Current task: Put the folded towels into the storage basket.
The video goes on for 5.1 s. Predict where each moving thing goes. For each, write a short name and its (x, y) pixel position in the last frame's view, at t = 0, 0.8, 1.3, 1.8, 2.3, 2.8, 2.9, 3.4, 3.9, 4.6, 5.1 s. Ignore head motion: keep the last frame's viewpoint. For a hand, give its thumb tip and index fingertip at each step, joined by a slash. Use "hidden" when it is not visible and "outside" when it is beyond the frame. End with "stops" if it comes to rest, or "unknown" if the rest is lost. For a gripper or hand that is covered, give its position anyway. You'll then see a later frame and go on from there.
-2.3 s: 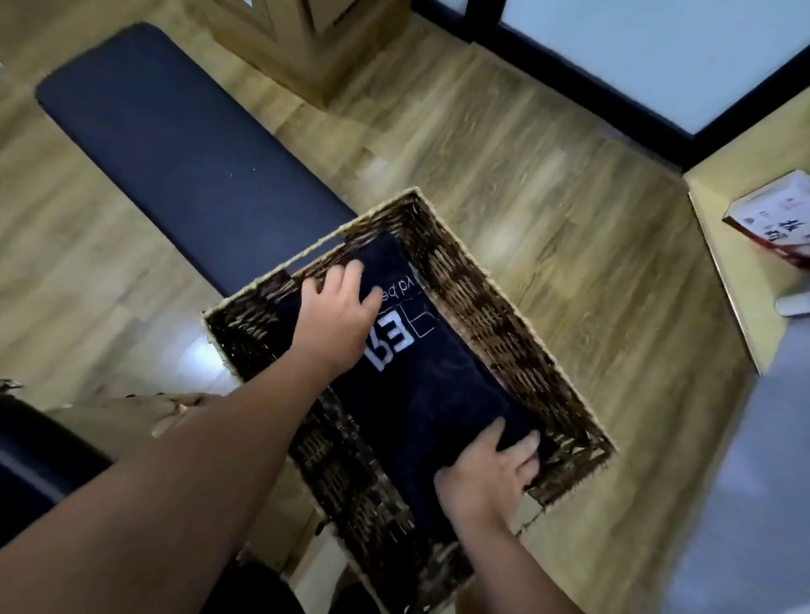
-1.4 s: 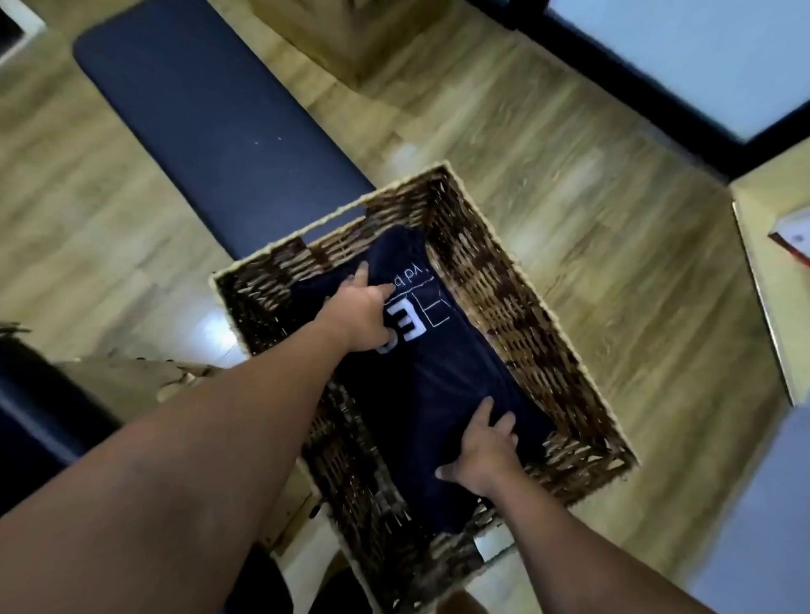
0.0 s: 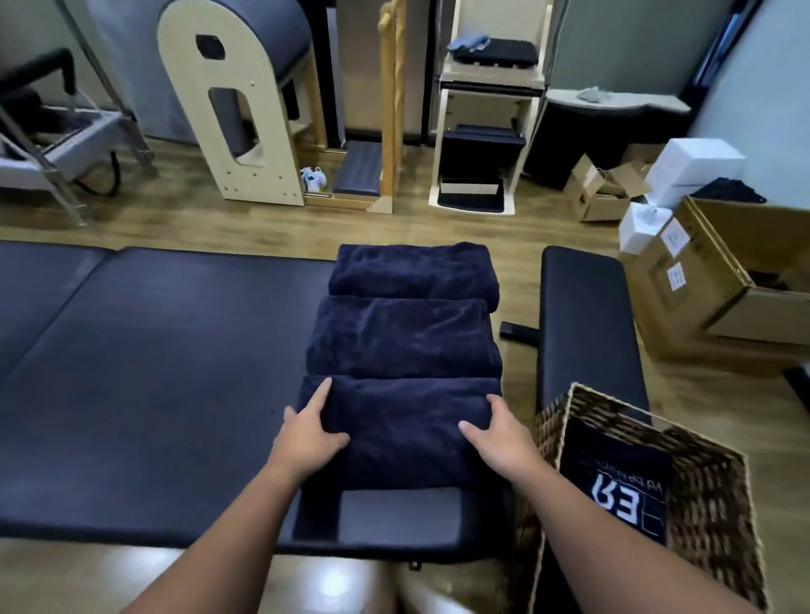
folded navy towel: (402, 430) (548, 466) (683, 476) (663, 467) (632, 467) (652, 463) (660, 462) stops
folded navy towel: (402, 337) (402, 337) (402, 337) (402, 337) (402, 337) (402, 337) (402, 337) (402, 337) (403, 349) (485, 406) (654, 527)
left hand: (346, 438)/(328, 380) (480, 456)/(466, 400) (622, 454)/(602, 406) (611, 459)/(612, 425) (596, 464)/(583, 418) (606, 446)/(592, 435) (597, 446)/(586, 438) (419, 373)/(418, 369) (370, 342)/(348, 306) (444, 393)/(430, 356) (619, 496)/(600, 450)
right hand: (463, 421)/(488, 396) (611, 481)/(634, 451) (742, 506)/(770, 497) (680, 507)/(703, 486) (641, 473)/(670, 461) (650, 487)/(655, 482) (643, 480)/(644, 476) (510, 384)/(513, 385) (448, 332)/(475, 314) (549, 405)/(573, 381) (744, 558)/(772, 536)

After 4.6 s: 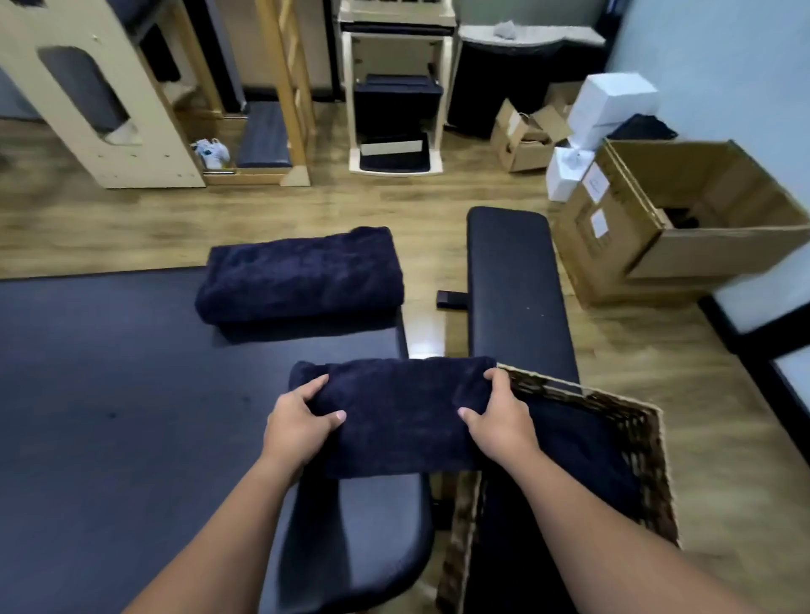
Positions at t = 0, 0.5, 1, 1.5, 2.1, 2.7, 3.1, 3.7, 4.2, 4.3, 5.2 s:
folded navy towel: (399, 415) (569, 508) (557, 527) (547, 537) (544, 535) (544, 521) stops
folded navy towel: (304, 279) (304, 279) (304, 279) (304, 279) (304, 279) (304, 279) (314, 281) (329, 305) (436, 406) (477, 435) (546, 585)
left hand: (343, 418)/(326, 375) (538, 495)/(519, 445) (531, 505)/(515, 460) (544, 547)/(517, 477) (522, 520)/(509, 504) (341, 376)/(344, 379) (259, 273)/(246, 251) (274, 305)/(260, 283) (396, 412)/(384, 377) (442, 439)/(432, 401) (542, 605)/(540, 530)
right hand: (462, 410)/(485, 377) (659, 530)/(683, 501) (639, 557)/(654, 528) (583, 551)/(614, 511) (582, 529)/(593, 513) (444, 358)/(439, 367) (349, 261)/(368, 237) (361, 296)/(385, 258) (500, 419)/(524, 377) (549, 455)/(572, 411) outside/(628, 559)

